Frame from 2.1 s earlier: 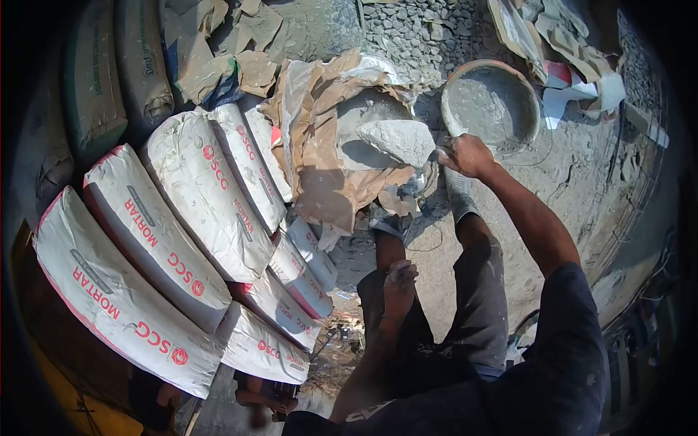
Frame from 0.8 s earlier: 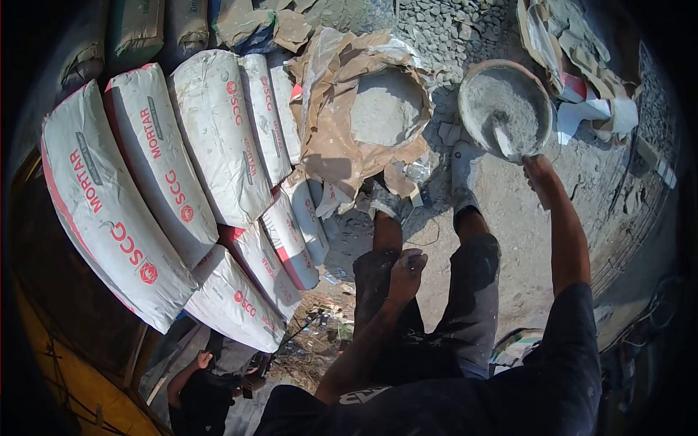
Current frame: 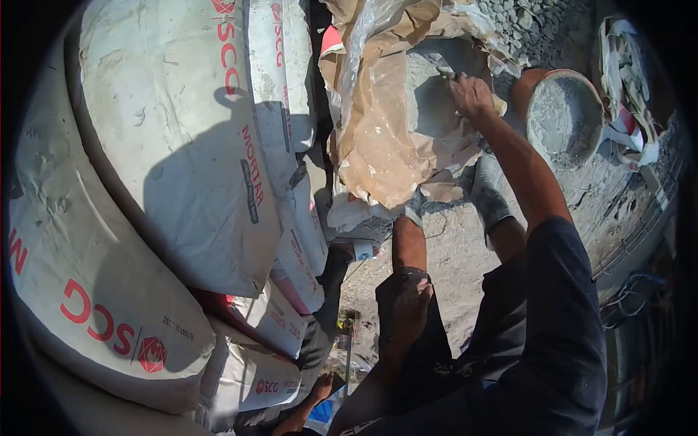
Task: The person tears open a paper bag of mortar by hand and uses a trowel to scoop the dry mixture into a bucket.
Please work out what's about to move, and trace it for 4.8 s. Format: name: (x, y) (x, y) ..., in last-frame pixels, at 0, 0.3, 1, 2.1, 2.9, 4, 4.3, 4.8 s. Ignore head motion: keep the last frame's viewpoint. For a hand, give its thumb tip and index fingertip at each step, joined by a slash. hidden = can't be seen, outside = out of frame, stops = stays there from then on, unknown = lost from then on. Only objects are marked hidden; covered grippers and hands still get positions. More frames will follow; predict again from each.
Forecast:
metal trowel with wooden handle: (445, 72) (445, 104) (469, 117) (567, 151) (458, 55) (463, 115) (548, 141) (572, 144)
left hand: (430, 293)/(426, 285) (428, 288)/(429, 280) (461, 302)/(456, 294) (484, 299)/(477, 292) (457, 291)/(449, 282) (452, 291)/(447, 283) (488, 296)/(481, 288) (510, 192)/(493, 184)
right hand: (454, 90)/(452, 81) (460, 113)/(464, 114) (499, 145)/(505, 135) (580, 166)/(573, 181) (474, 82)/(469, 66) (488, 140)/(497, 135) (555, 173)/(554, 168) (566, 172)/(558, 178)

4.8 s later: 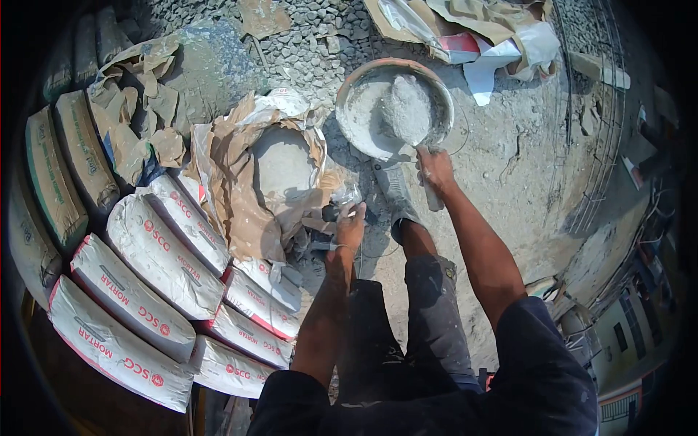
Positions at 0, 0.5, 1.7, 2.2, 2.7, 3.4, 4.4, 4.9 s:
metal trowel with wooden handle: (412, 122) (422, 156) (287, 130) (295, 180) (292, 188) (390, 167) (299, 141) (292, 187)
round orange mortar bucket: (394, 109) (404, 114) (391, 128) stops
left hand: (362, 206)/(357, 204) (361, 121)/(347, 127) (326, 275)/(328, 270) (326, 273)/(327, 268) (335, 284)/(334, 278) (356, 287)/(355, 281) (340, 295)/(340, 290) (350, 290)/(349, 285)
right hand: (415, 154)/(419, 161) (433, 172)/(437, 186) (300, 141)/(300, 134) (310, 178)/(315, 169) (324, 184)/(332, 176) (396, 184)/(400, 191) (321, 152)/(312, 145) (320, 183)/(324, 175)

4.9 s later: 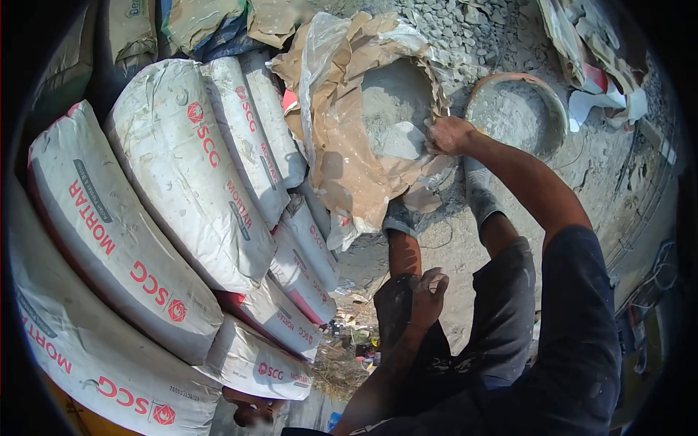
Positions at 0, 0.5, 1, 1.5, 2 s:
metal trowel with wooden handle: (408, 138) (519, 142) (529, 156) (478, 158) (403, 128)
left hand: (446, 281)/(440, 274) (456, 297)/(447, 289) (434, 298)/(427, 287) (419, 300)/(412, 290) (378, 297)/(373, 290)
right hand: (435, 146)/(438, 139) (510, 172)/(512, 173) (512, 166)/(508, 179) (450, 181)/(458, 183) (514, 182)/(529, 171)

